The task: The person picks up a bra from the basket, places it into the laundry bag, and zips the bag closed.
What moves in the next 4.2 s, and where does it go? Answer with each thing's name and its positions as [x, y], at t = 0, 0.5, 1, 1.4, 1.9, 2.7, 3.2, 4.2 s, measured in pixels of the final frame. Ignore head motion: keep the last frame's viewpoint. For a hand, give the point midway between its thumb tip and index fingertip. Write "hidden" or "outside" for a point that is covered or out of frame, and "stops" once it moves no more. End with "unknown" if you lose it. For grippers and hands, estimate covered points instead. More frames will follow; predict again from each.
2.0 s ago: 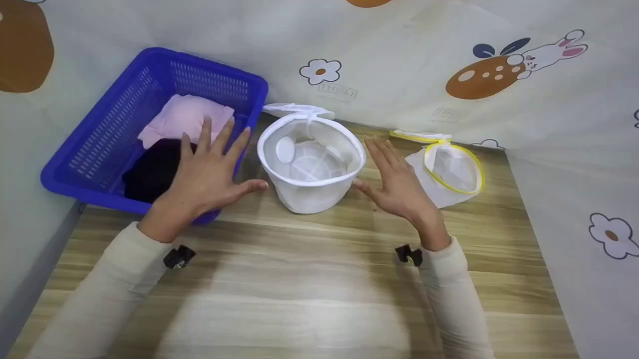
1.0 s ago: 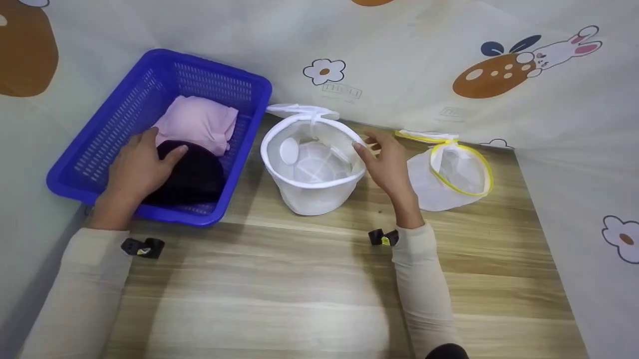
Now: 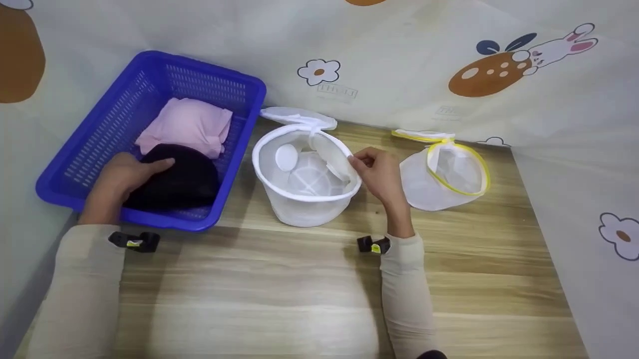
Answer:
black bra: [178, 179] [177, 180] [178, 179] [177, 180] [178, 180] [179, 178] [179, 175] [176, 161]
left hand: [154, 169] [149, 167] [148, 167] [141, 166] [142, 164] [155, 170] [152, 161] [147, 146]

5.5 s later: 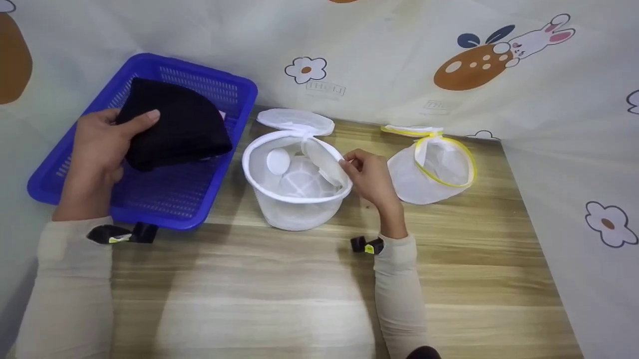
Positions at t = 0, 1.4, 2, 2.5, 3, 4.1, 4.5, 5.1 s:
black bra: [175, 125] [251, 143] [272, 157] [291, 167] [296, 179] [303, 181] [308, 183] [312, 183]
white mesh laundry bag: [298, 179] [300, 186] [302, 194] [302, 194] [303, 194] [307, 192] [310, 192] [313, 191]
left hand: [142, 115] [233, 134] [256, 145] [275, 153] [290, 163] [294, 163] [300, 165] [293, 166]
right hand: [338, 164] [337, 159] [336, 155] [336, 154] stops

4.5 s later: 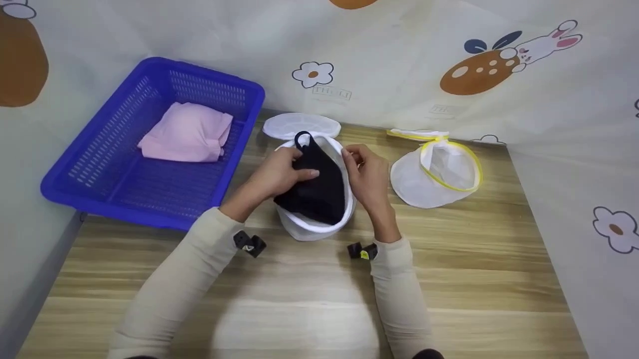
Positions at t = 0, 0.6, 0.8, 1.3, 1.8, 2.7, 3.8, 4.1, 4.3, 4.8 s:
black bra: [316, 185] [319, 186] [317, 184] [310, 179] [310, 179] [310, 179] [299, 171] [299, 174] [298, 175] [291, 186]
left hand: [307, 168] [300, 169] [283, 167] [271, 198] [259, 184] [262, 181] stops
right hand: [341, 154] [345, 153] [346, 153] [348, 153] [356, 153] [330, 164] [287, 197] [289, 205] [291, 205] [302, 186]

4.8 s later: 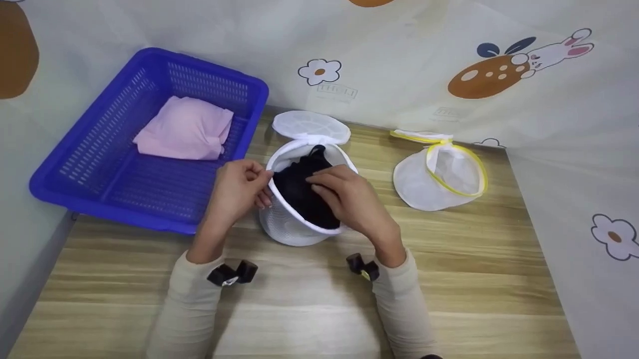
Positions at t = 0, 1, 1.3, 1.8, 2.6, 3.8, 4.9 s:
right hand: [307, 187] [351, 142] [346, 142] [336, 144] [339, 155] [352, 147] [359, 136]

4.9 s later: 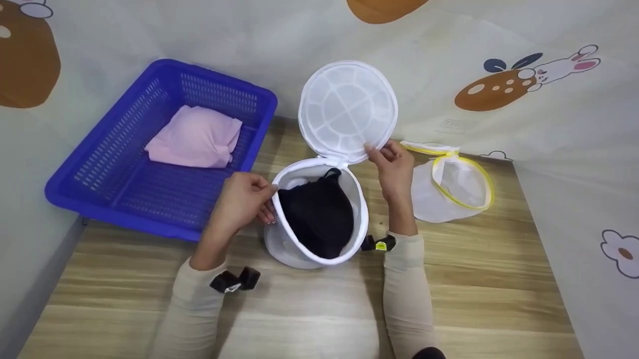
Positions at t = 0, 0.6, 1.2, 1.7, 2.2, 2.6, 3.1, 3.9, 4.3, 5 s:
left hand: [273, 195] [278, 194] [278, 193] [276, 190] [274, 187] [274, 185] [278, 184] [274, 184] [276, 181] [277, 187]
right hand: [365, 147] [369, 142] [371, 141] [371, 142] [371, 146] [371, 150] [370, 153] [369, 158] [367, 162] [362, 177]

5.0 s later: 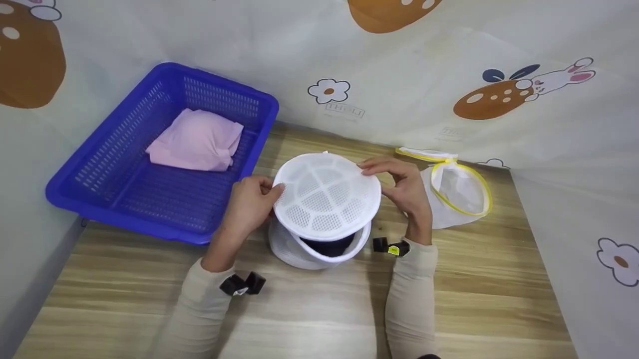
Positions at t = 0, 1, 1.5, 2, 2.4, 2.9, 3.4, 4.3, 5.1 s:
white mesh laundry bag: [323, 209] [321, 210] [320, 210] [319, 210] [319, 211] [316, 215] [317, 220] [323, 220] [321, 238]
left hand: [277, 191] [276, 192] [276, 193] [273, 195] [271, 194] [272, 195] [277, 200] [303, 187] [313, 191]
right hand: [362, 182] [358, 166] [346, 167] [342, 169] [343, 171] [339, 174] [339, 191] [341, 189] [330, 197]

